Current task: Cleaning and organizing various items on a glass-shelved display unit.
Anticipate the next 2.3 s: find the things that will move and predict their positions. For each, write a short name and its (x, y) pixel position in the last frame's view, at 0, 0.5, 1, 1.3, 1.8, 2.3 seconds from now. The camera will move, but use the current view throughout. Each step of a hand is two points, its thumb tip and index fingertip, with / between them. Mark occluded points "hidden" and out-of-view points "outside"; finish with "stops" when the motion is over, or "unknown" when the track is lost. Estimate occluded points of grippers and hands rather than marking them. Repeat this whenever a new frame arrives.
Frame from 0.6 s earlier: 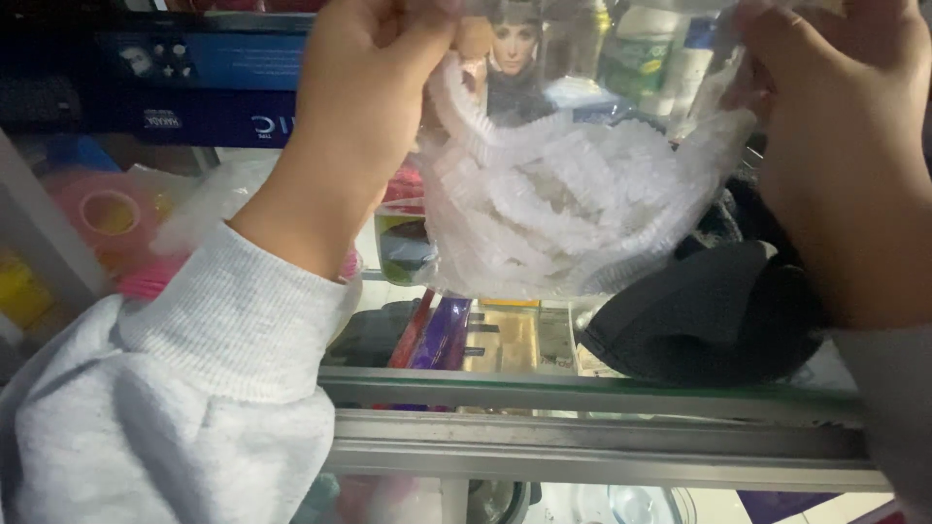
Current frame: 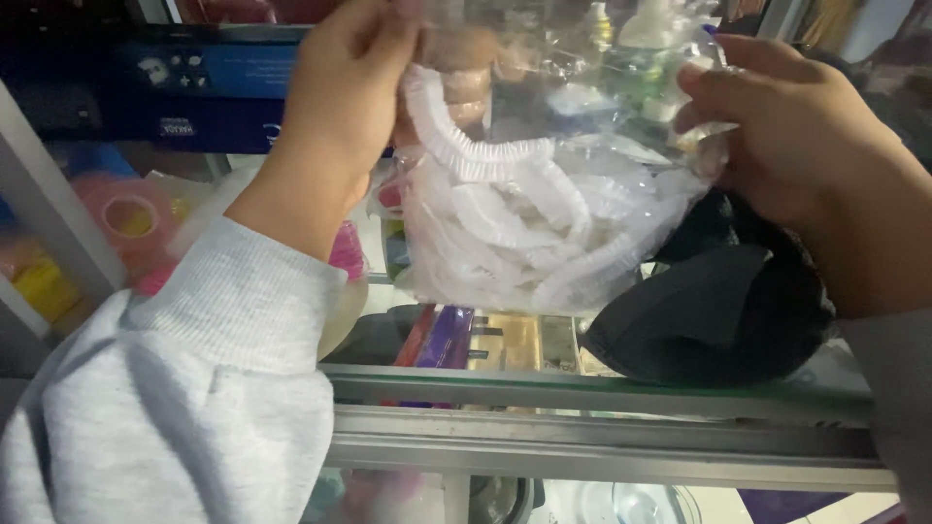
clear plastic bag of white disposable caps: (542, 182) (536, 197) (515, 205) (516, 205) (519, 137) (522, 169)
left hand: outside/(430, 13) (408, 66)/(411, 115) (403, 69)/(412, 111) (396, 47)/(421, 78) outside/(479, 57) (492, 95)/(513, 101)
right hand: (692, 82)/(709, 44) (725, 97)/(755, 49) (568, 249)/(551, 143) (569, 277)/(568, 172) (576, 198)/(610, 89) (565, 248)/(573, 115)

